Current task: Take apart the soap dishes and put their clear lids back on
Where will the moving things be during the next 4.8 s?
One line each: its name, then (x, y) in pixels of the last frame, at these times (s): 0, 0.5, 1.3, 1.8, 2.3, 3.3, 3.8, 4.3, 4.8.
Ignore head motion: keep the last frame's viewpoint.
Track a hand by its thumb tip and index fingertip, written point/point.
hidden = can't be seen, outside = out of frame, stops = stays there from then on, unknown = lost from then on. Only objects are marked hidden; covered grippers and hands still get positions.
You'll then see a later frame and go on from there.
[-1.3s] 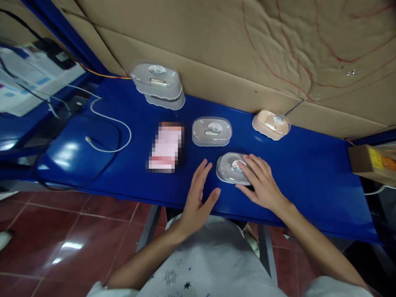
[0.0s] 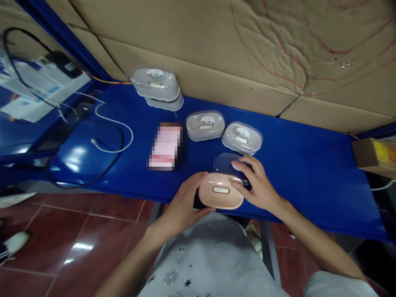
peach soap dish tray: (221, 191) (225, 192) (236, 160) (237, 160) (212, 185) (217, 170) (216, 170) (218, 171) (223, 169)
clear lid with sticker: (232, 167) (238, 153) (244, 138) (244, 138) (244, 138) (219, 166) (220, 168) (222, 170) (227, 169)
cream soap dish base: hidden hidden (220, 202) (208, 195) hidden hidden hidden hidden hidden
left hand: (213, 207)/(208, 173) (214, 205)/(218, 177) (209, 218)/(214, 190) (188, 190)/(208, 179) (190, 178)/(207, 173) (196, 160)/(217, 160) (209, 168)/(224, 163) (230, 185)/(222, 155) (223, 171)/(223, 156)
right hand: (235, 183)/(231, 163) (238, 178)/(232, 155) (232, 188)/(227, 165) (216, 220)/(206, 199) (222, 200)/(211, 187) (232, 185)/(231, 157) (229, 191)/(227, 167) (233, 189)/(233, 173) (229, 191)/(232, 161)

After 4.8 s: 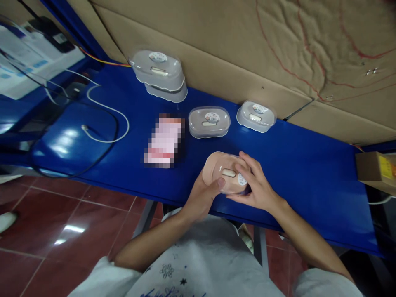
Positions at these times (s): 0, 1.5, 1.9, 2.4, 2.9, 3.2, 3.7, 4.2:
gray soap dish tray: (209, 123) (209, 123) (209, 123) (210, 123) (226, 182) (222, 185) (217, 184) (223, 187)
clear lid with sticker: (210, 120) (210, 120) (210, 120) (210, 120) (226, 177) (231, 157) (230, 130) (230, 130)
peach soap dish tray: (225, 173) (231, 175) (230, 174) (257, 152) (272, 148) stops
clear lid with sticker: (230, 174) (235, 176) (234, 173) (258, 149) (274, 145) stops
left hand: (226, 176)/(226, 158) (212, 169)/(230, 164) (212, 167)/(226, 160) (215, 148)/(224, 125) (225, 197)/(231, 166) (214, 199)/(215, 172) (212, 205)/(200, 169) (213, 210)/(201, 169)
right hand: (228, 195)/(236, 165) (231, 196)/(240, 173) (231, 194)/(238, 164) (254, 165)/(259, 142) (233, 195)/(231, 167) (240, 171)/(238, 154) (225, 208)/(222, 194) (227, 210)/(224, 192)

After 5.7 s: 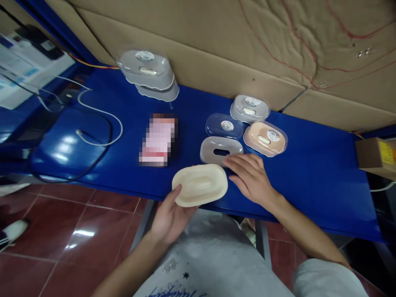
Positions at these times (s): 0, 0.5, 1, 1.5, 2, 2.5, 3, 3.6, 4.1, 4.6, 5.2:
gray soap dish tray: (250, 111) (250, 111) (250, 111) (250, 111) (250, 111) (250, 111) (250, 111) (250, 111) (249, 113) (227, 183) (211, 186)
clear lid with sticker: (251, 106) (251, 106) (251, 106) (251, 106) (251, 106) (251, 106) (251, 106) (251, 106) (250, 108) (227, 181) (212, 186)
gray soap dish tray: (222, 152) (205, 175) (206, 166) (210, 172) (209, 166) (206, 165) (207, 167) (218, 123) (219, 120) (219, 120) (226, 111)
clear lid with sticker: (224, 126) (224, 126) (224, 126) (224, 141) (219, 148) (206, 162) (208, 164) (219, 119) (220, 116) (220, 116) (227, 107)
left hand: (179, 183)/(190, 169) (180, 170)/(198, 167) (184, 160)/(193, 154) (190, 163)/(199, 157) (187, 159)/(204, 156) (185, 159)/(204, 156) (184, 164)/(192, 156) (203, 187)/(200, 170) (206, 185)/(209, 175) (214, 196)/(212, 169) (201, 200)/(204, 174)
right hand: (228, 184)/(220, 167) (220, 190)/(213, 184) (223, 185)/(212, 174) (221, 153)/(222, 132) (228, 157)/(221, 143) (211, 185)/(203, 174) (211, 187)/(203, 175) (225, 137)/(229, 113) (250, 131)/(255, 113) (233, 203)/(234, 188) (231, 138)/(230, 126)

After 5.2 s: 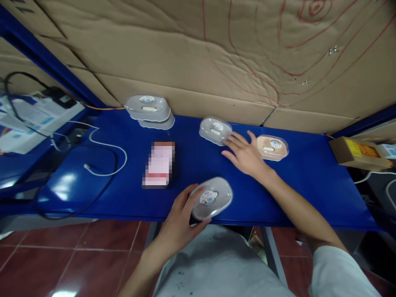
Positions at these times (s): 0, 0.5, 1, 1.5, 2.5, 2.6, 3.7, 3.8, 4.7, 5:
gray soap dish tray: (212, 199) (215, 198) (211, 194) (209, 194) (219, 168) (219, 168) (207, 184) (207, 183) (207, 180) (210, 181)
clear lid with sticker: (212, 197) (214, 195) (212, 174) (226, 147) (226, 147) (226, 147) (226, 147) (226, 147) (223, 145) (228, 158)
gray soap dish tray: (215, 132) (223, 128) stops
clear lid with sticker: (216, 129) (223, 125) stops
peach soap dish tray: (271, 148) (256, 145) (256, 138) stops
clear lid with sticker: (272, 146) (258, 142) (257, 136) stops
left hand: (204, 215)/(204, 188) (205, 215)/(209, 187) (210, 214)/(190, 175) (208, 209)/(190, 173) (199, 215)/(201, 213) (199, 221)/(201, 225) (190, 185)/(198, 177) (192, 184)/(198, 176) (191, 178)/(199, 169) (193, 177)/(203, 170)
right hand: (223, 153)/(221, 143) (254, 155)/(253, 140) (222, 191)/(214, 168) (218, 207)/(206, 185) (210, 214)/(207, 203) (211, 209)/(207, 202) (215, 202)/(209, 193) (216, 197)/(210, 188) (226, 174)/(222, 154) (227, 167)/(227, 151)

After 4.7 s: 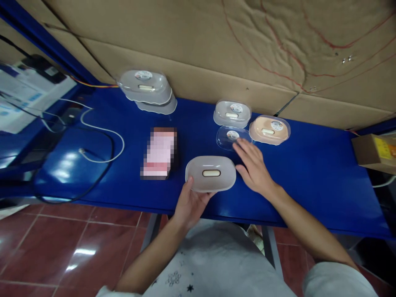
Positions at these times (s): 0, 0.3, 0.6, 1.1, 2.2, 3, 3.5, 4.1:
gray soap dish tray: (210, 174) (214, 176) (218, 177) (212, 180) (220, 176) (198, 137) stops
clear lid with sticker: (233, 139) (237, 152) (236, 154) (211, 179) (220, 174) (197, 134) stops
peach soap dish tray: (269, 130) (269, 130) (269, 130) (269, 130) (269, 130) (269, 130) (231, 186) (231, 186)
clear lid with sticker: (271, 128) (271, 128) (271, 128) (271, 128) (271, 128) (271, 128) (232, 183) (271, 130)
left hand: (193, 172)/(202, 162) (196, 172)/(207, 163) (200, 171)/(216, 166) (200, 188)/(214, 170) (209, 186)/(194, 164) (217, 176)/(221, 153) (227, 201)/(216, 165) (222, 201)/(215, 173)
right hand: (232, 169)/(229, 147) (233, 162)/(235, 144) (239, 161)/(239, 143) (217, 203)/(219, 172) (223, 193)/(221, 163) (263, 146)/(272, 125) (236, 199)/(226, 182) (234, 195)/(227, 169)

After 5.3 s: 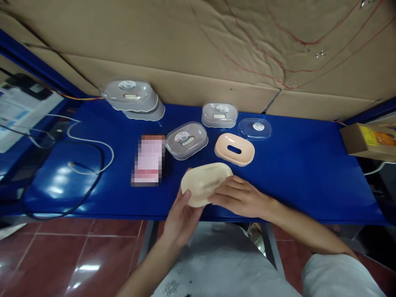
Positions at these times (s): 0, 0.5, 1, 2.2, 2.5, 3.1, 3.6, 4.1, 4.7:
gray soap dish tray: (186, 141) (186, 141) (186, 141) (186, 141) (186, 141) (186, 141) (186, 141) (186, 141) (205, 178)
clear lid with sticker: (186, 138) (186, 138) (186, 138) (186, 138) (186, 138) (186, 138) (186, 138) (186, 138) (205, 175)
peach soap dish tray: (235, 149) (222, 155) (208, 183) (201, 179) (203, 182) (204, 186) (206, 186) (229, 159) (243, 150)
clear lid with sticker: (255, 128) (255, 128) (255, 128) (204, 178) (206, 182) (209, 185) (209, 185) (229, 156) (244, 147)
left hand: (190, 187)/(192, 170) (180, 178)/(200, 175) (187, 180)/(196, 169) (190, 182)/(206, 169) (195, 190)/(210, 173) (198, 193)/(210, 172) (198, 190)/(208, 173) (202, 181)/(179, 157) (210, 194)/(215, 177)
right hand: (216, 204)/(206, 201) (230, 170)/(218, 164) (241, 152)/(239, 133) (217, 196)/(209, 172) (218, 197)/(210, 181) (220, 198)/(211, 178) (219, 199)/(208, 178) (230, 174)/(228, 146) (219, 193)/(211, 170)

